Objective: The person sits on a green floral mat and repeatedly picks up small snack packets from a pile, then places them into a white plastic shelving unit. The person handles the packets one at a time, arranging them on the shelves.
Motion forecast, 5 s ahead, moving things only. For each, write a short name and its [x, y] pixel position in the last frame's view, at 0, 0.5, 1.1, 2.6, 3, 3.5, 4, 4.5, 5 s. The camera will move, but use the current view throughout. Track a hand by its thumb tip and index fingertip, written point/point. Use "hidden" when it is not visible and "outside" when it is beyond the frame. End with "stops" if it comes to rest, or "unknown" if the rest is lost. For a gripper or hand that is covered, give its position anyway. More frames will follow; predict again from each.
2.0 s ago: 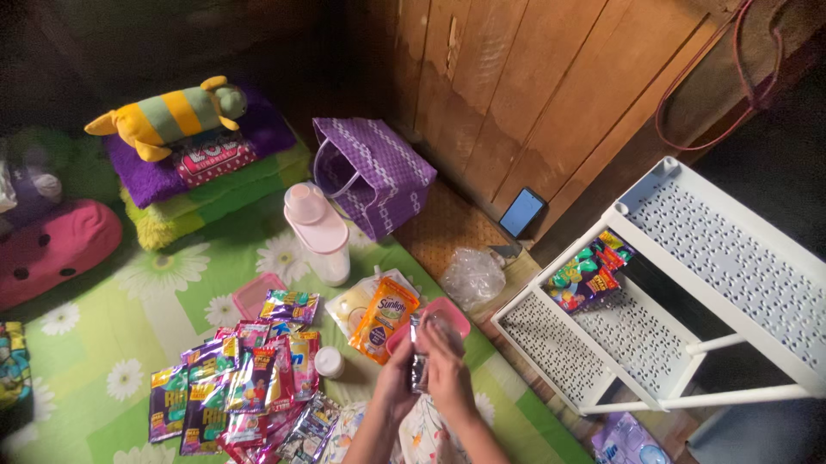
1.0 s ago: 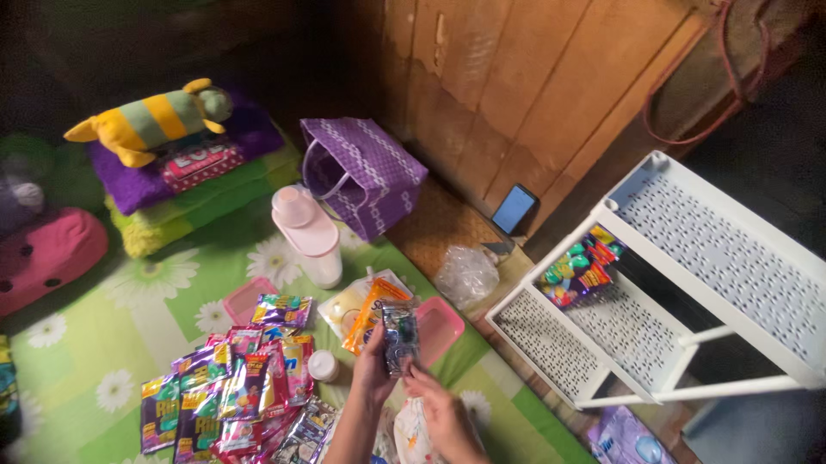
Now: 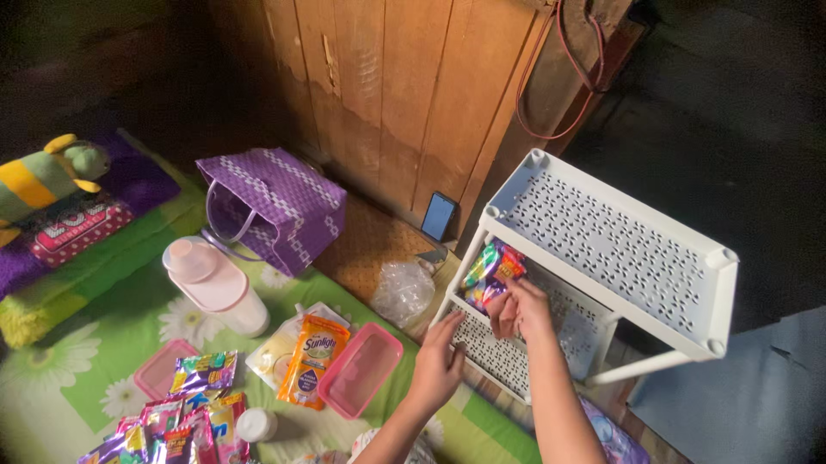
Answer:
purple and green foil sachet: [492, 291] [485, 274] [487, 269] [488, 273] [485, 275] [487, 277] [493, 272] stops
small pink cloth: [505, 317] [508, 305] [527, 295] [528, 294] [514, 319] [522, 305] [540, 279] [538, 280] [514, 335]
left hand: [461, 348]/[462, 315] [477, 326]/[483, 295] [487, 318]/[485, 286] [493, 324]/[486, 291] [492, 321]/[484, 292] [496, 323]/[484, 296] [494, 308]/[475, 269] [488, 303]/[476, 276] [487, 307]/[472, 272]
right hand: [512, 278]/[510, 288] [503, 274]/[515, 268] [522, 263]/[524, 279] [527, 258]/[524, 272] [506, 298]/[513, 299] [513, 276]/[520, 279] [555, 228]/[557, 232] [554, 233]/[553, 234] [498, 302]/[498, 302]

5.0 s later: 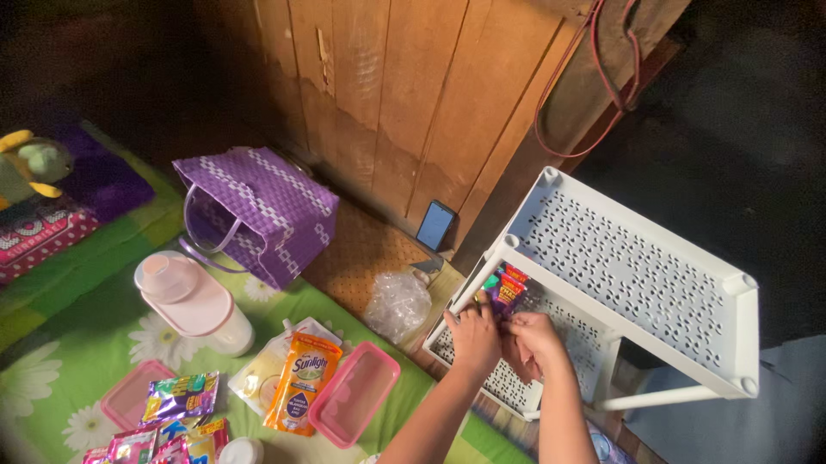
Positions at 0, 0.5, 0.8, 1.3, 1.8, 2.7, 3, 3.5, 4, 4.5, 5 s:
purple and green foil sachet: [502, 295] [504, 293] [504, 293] [504, 290] [505, 289] [492, 309] stops
purple and green foil sachet: hidden hidden hidden hidden hidden outside outside outside outside [273, 358] [358, 267]
small pink cloth: [519, 357] [514, 358] [515, 359] [524, 322] [520, 322] [358, 365] [305, 394] [233, 433] [214, 431] [285, 334] [361, 282]
left hand: [494, 329]/[478, 292] [491, 327]/[477, 286] [492, 332]/[479, 292] [489, 324]/[475, 286] [491, 328]/[480, 289] [302, 408]/[270, 381] [227, 451]/[191, 441] outside outside [296, 362]/[276, 321] [366, 302]/[353, 264]
right hand: [502, 321]/[502, 321] [501, 322]/[500, 311] [501, 323]/[497, 321] [519, 285]/[521, 284] [515, 287]/[520, 267] [355, 358]/[355, 348] [305, 384]/[307, 378] [228, 430]/[227, 415] [215, 431]/[212, 413] [293, 342]/[277, 325] [362, 294]/[354, 273]

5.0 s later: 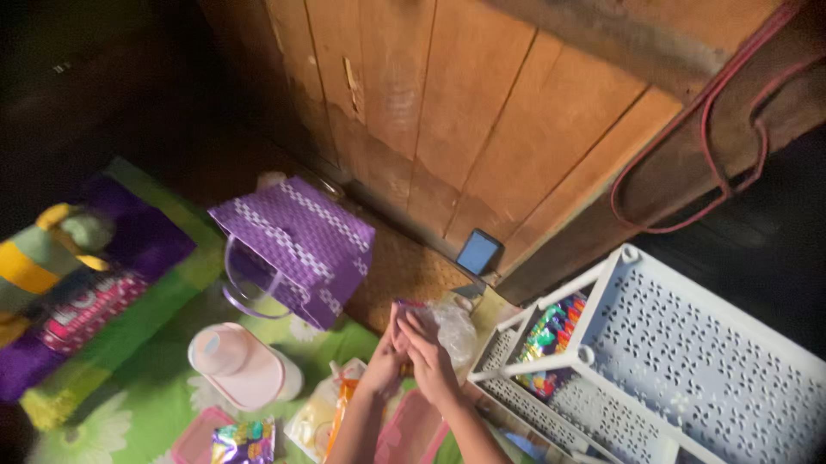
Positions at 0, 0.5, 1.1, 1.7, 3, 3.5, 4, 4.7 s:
purple and green foil sachet: [409, 325] [363, 375] outside outside outside outside outside outside
small pink cloth: [409, 331] [361, 386] [399, 455] outside outside outside outside outside
left hand: [414, 349]/[398, 305] [370, 404]/[349, 362] outside/[388, 431] outside/[400, 440] outside outside outside outside
right hand: [411, 345]/[402, 322] [367, 391]/[351, 369] outside/[384, 437] outside outside outside outside outside

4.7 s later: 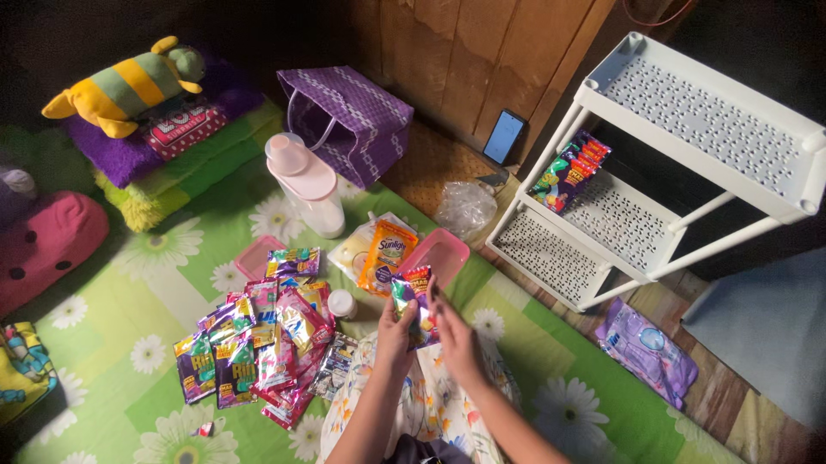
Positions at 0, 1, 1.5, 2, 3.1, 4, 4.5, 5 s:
purple and green foil sachet: [414, 307] [428, 300] [430, 298] [424, 293] [426, 318] [428, 313] [427, 311] [439, 309]
small pink cloth: [438, 311] [427, 316] [428, 300] [424, 317] [434, 291] [437, 285] [438, 294] [448, 288]
left hand: [413, 301]/[408, 284] [396, 304]/[415, 291] [405, 310]/[414, 289] [400, 297]/[414, 286] [436, 317]/[433, 283] [437, 312]/[434, 281] [435, 312]/[430, 278] [436, 320]/[439, 274]
right hand: [445, 319]/[439, 296] [415, 336]/[414, 305] [414, 329]/[412, 300] [408, 332]/[405, 303] [436, 305]/[434, 275] [439, 301]/[436, 275] [448, 302]/[445, 273] [451, 298]/[448, 274]

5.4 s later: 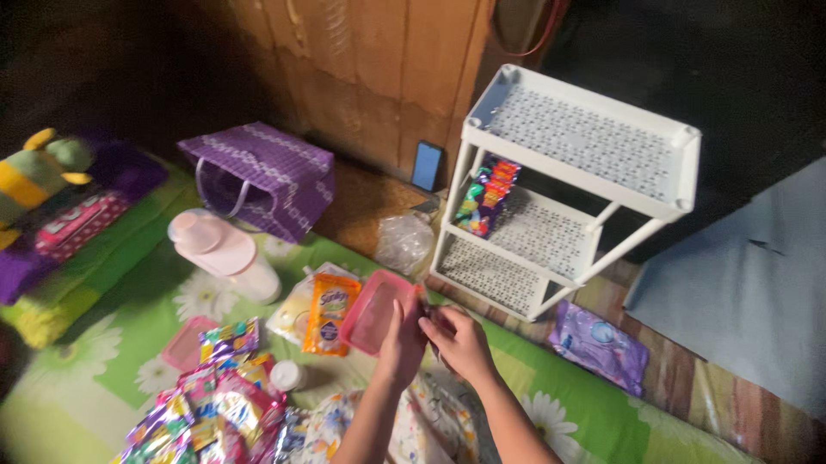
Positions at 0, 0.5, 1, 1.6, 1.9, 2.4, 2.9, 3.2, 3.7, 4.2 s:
purple and green foil sachet: [427, 324] [505, 223] [484, 205] [479, 216] [478, 220] [479, 221] [483, 216] [482, 228] stops
small pink cloth: [438, 343] [512, 265] [501, 245] [504, 237] [503, 234] [509, 235] [517, 237] [505, 241] [507, 264] [499, 265]
bunch of colorful sachets: [492, 184] [492, 184] [492, 184] [492, 184] [492, 184] [492, 184] [492, 184] [492, 184] [483, 198] [484, 202]
left hand: [396, 307]/[423, 290] [476, 274]/[469, 249] [475, 250]/[475, 220] [484, 254]/[477, 231] [489, 254]/[473, 236] [489, 255]/[479, 228] [491, 241]/[463, 211] [466, 247]/[461, 213] [456, 236]/[467, 202] [464, 238]/[472, 214]
right hand: [433, 323]/[437, 322] [511, 232]/[512, 230] [486, 214]/[486, 211] [504, 213]/[500, 217] [505, 205]/[505, 207] [508, 199]/[509, 203] [516, 194]/[513, 195] [512, 216]/[497, 204] [483, 251]/[485, 238] [474, 249]/[482, 235]

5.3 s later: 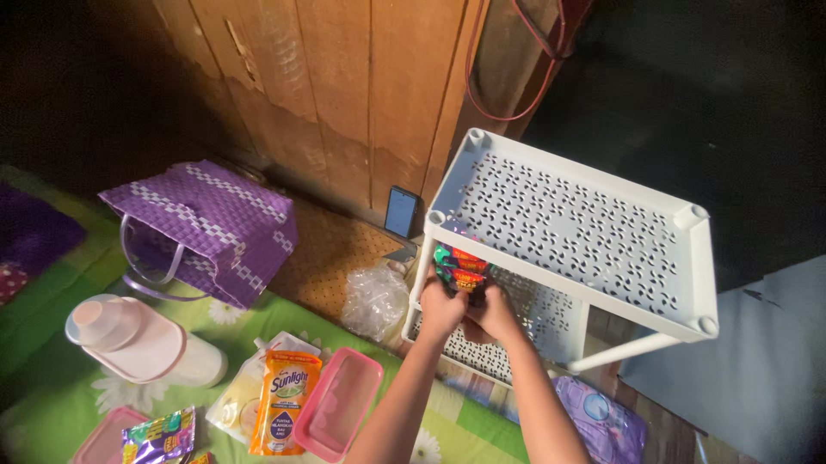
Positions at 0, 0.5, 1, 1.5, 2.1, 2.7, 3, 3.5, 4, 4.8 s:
purple and green foil sachet: [462, 280] [464, 271] [466, 266] [477, 269] [467, 266] [466, 272] [457, 290] [458, 281] stops
small pink cloth: [476, 329] [476, 313] [473, 310] [490, 310] [490, 318] [486, 323] [485, 325] [481, 320] [482, 321] [488, 328]
bunch of colorful sachets: [461, 264] [462, 261] [464, 256] [477, 258] [467, 257] [464, 263] stops
left hand: [463, 289]/[438, 257] [459, 281]/[440, 247] [461, 271]/[448, 238] [464, 260]/[450, 240] [449, 262]/[440, 250] [455, 275]/[437, 245] [431, 331]/[422, 301] [418, 304]/[412, 283] stops
right hand: [461, 305]/[469, 282] [461, 292]/[470, 273] [462, 287]/[479, 261] [468, 281]/[471, 272] [462, 276]/[468, 269] [461, 283]/[485, 255] [459, 282]/[475, 263] [466, 287]/[473, 275] [464, 284]/[468, 277] [472, 293]/[500, 268]

